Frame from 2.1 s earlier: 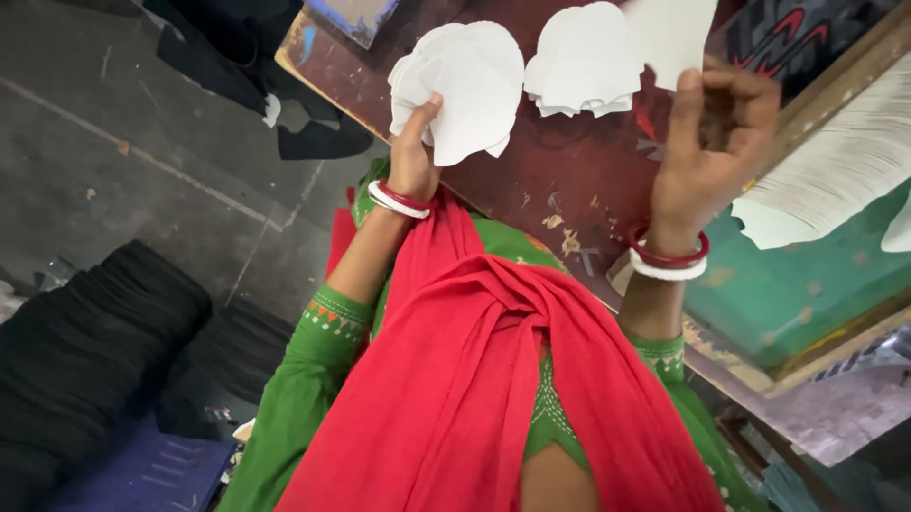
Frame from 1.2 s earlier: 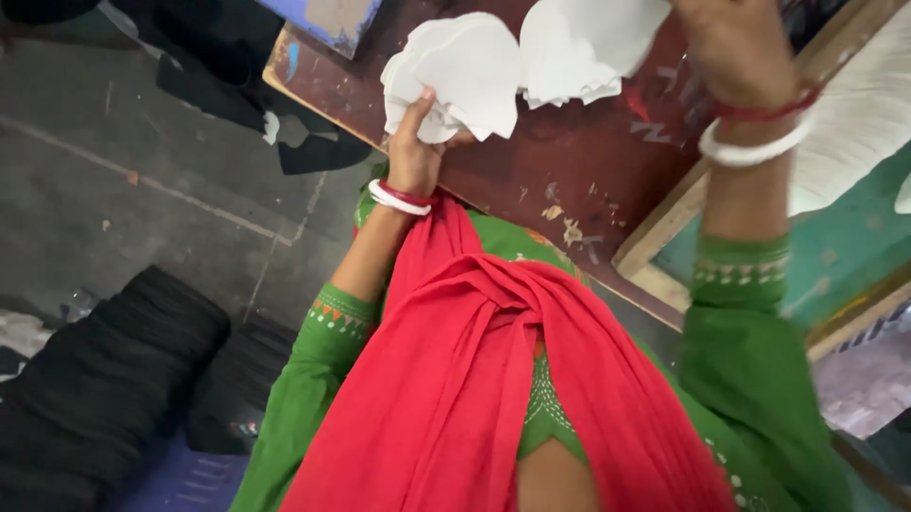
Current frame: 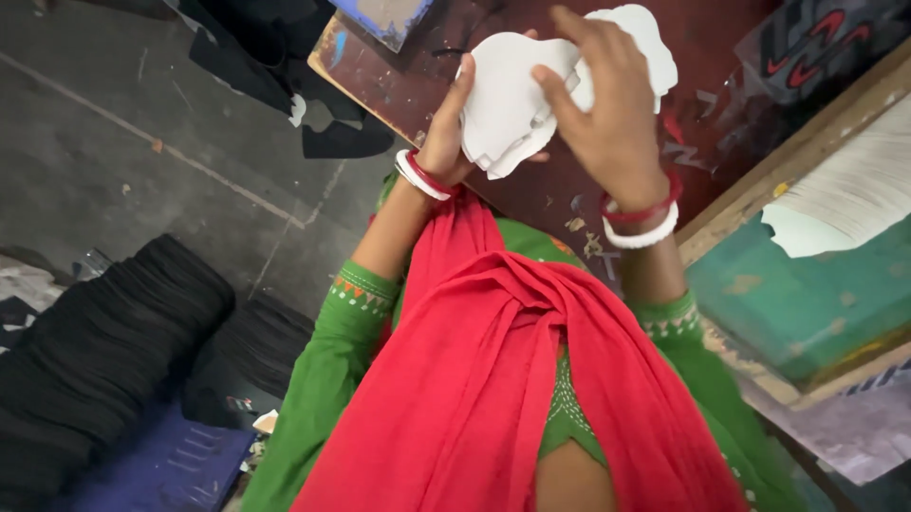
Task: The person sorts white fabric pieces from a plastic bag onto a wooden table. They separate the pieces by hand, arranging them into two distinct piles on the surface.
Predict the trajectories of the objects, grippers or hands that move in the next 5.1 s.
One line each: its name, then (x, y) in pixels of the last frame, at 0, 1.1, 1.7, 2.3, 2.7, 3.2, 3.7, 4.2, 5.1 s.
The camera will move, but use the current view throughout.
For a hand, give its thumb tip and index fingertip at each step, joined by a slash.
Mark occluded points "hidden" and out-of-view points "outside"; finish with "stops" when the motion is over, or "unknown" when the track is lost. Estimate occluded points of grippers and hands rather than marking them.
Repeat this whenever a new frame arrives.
small bunch of white fabric pieces: (510, 100) (494, 108) (503, 110) (485, 116) (484, 127) (469, 121) (488, 112) (484, 114) (494, 123)
left hand: (462, 57)/(529, 46) (445, 59)/(503, 40) (452, 63)/(515, 50) (434, 71)/(498, 55) (444, 86)/(491, 72) (435, 75)/(483, 60) (445, 73)/(493, 55) (443, 73)/(489, 54) (464, 71)/(511, 64)
right hand: (538, 80)/(557, 27) (562, 106)/(571, 95) (540, 101)/(560, 78) (630, 92)/(637, 84) (529, 109)/(539, 95) (621, 90)/(631, 85) (541, 100)/(552, 76) (602, 93)/(614, 84) (587, 104)/(599, 98)

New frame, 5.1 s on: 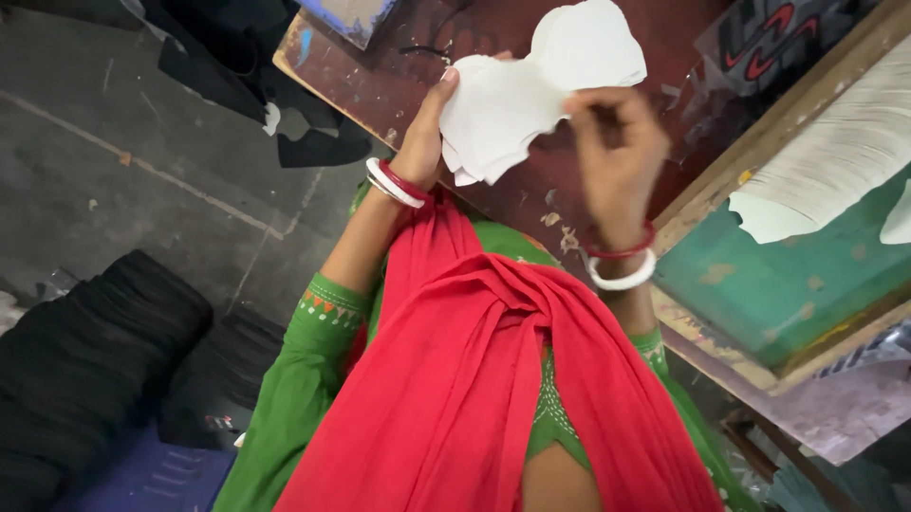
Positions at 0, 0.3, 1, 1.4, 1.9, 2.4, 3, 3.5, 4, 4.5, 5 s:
small bunch of white fabric pieces: (481, 125) (479, 116) (483, 136) (476, 113) (491, 132) (487, 126) (488, 132) (485, 125) (471, 80) (525, 78) hidden
thick stack of white fabric pieces: (589, 47) (589, 47) (589, 47) (589, 47) (589, 47) (589, 47) (589, 47) (589, 47) (589, 47) (589, 47) (628, 50)
left hand: (450, 73)/(497, 66) (449, 66)/(502, 59) (443, 77)/(500, 79) (431, 85)/(479, 78) (463, 86)/(514, 90) (469, 81)/(510, 76) (430, 61)/(510, 70) (438, 61)/(500, 65) (399, 53)/(459, 20) (509, 55)/(531, 26) (566, 39)/(549, 5)
right hand: (573, 105)/(585, 100) (637, 81)/(638, 78) (571, 73)/(584, 67) (650, 71)/(667, 65) (631, 99)/(651, 103) (546, 103)/(552, 87) (551, 100)/(557, 92) (534, 95)/(551, 86) (573, 96)/(583, 84) (539, 111)/(546, 85) (637, 48)/(683, 23)

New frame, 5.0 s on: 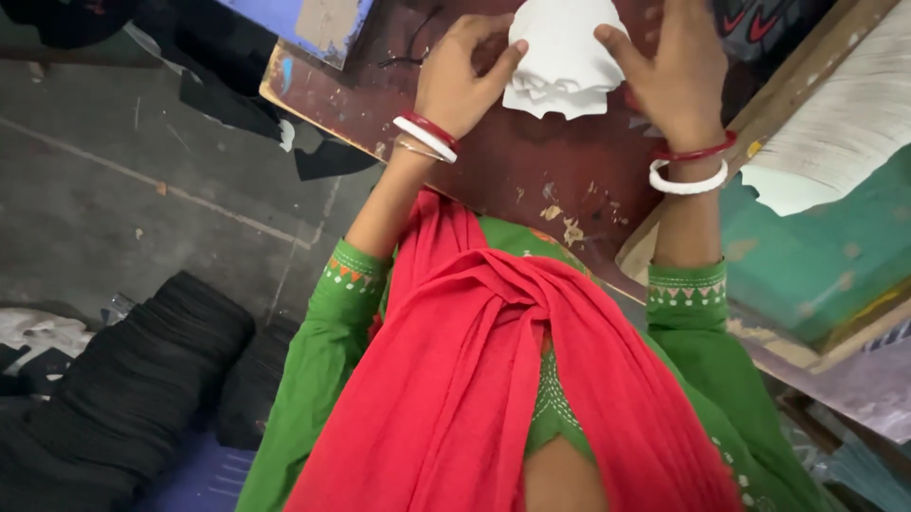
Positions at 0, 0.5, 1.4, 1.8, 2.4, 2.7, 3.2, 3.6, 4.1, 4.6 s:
thick stack of white fabric pieces: (565, 57) (582, 47) (574, 75) (587, 77) (600, 51) (617, 24) (613, 19) (610, 34) outside (624, 67)
left hand: (524, 47)/(505, 17) (549, 80)/(536, 15) (546, 118)/outside (560, 112)/outside (566, 88)/outside (573, 69)/outside (571, 60)/outside (567, 65)/outside (555, 36)/outside (567, 93)/outside
right hand: (600, 42)/(644, 9) (576, 78)/(603, 18) (550, 113)/(608, 23) (556, 102)/(600, 28) (553, 80)/outside (574, 66)/outside (572, 56)/outside (580, 60)/outside (585, 47)/outside (578, 102)/(633, 26)

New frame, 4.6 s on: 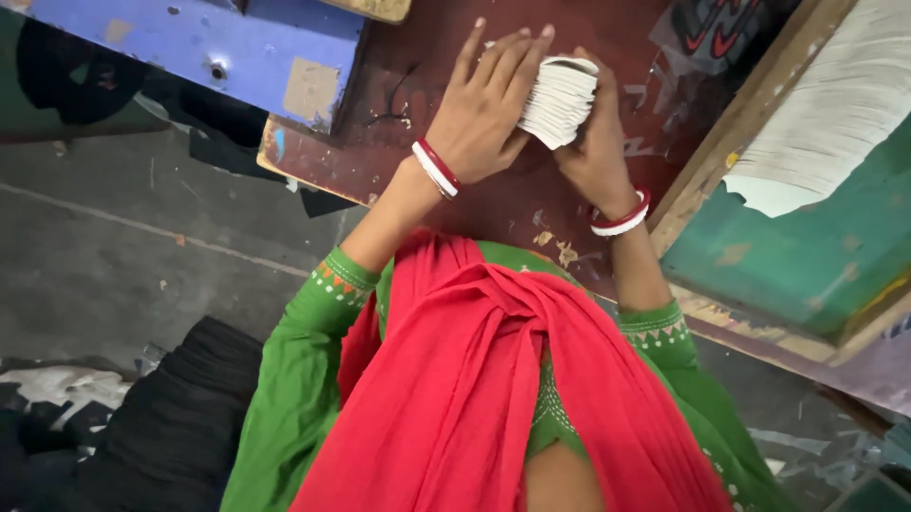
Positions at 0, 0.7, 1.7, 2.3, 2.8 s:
thick stack of white fabric pieces: (557, 100) (562, 60) (538, 100) (556, 76) (528, 81)
left hand: (529, 124)/(539, 28) (531, 119)/(533, 15) (516, 118)/(531, 37) (524, 109)/(530, 43) (508, 115)/(461, 21)
right hand: (542, 129)/(575, 59) (527, 100)/(592, 26) (507, 121)/(563, 52) (525, 109)/(579, 32) (543, 119)/(578, 63)

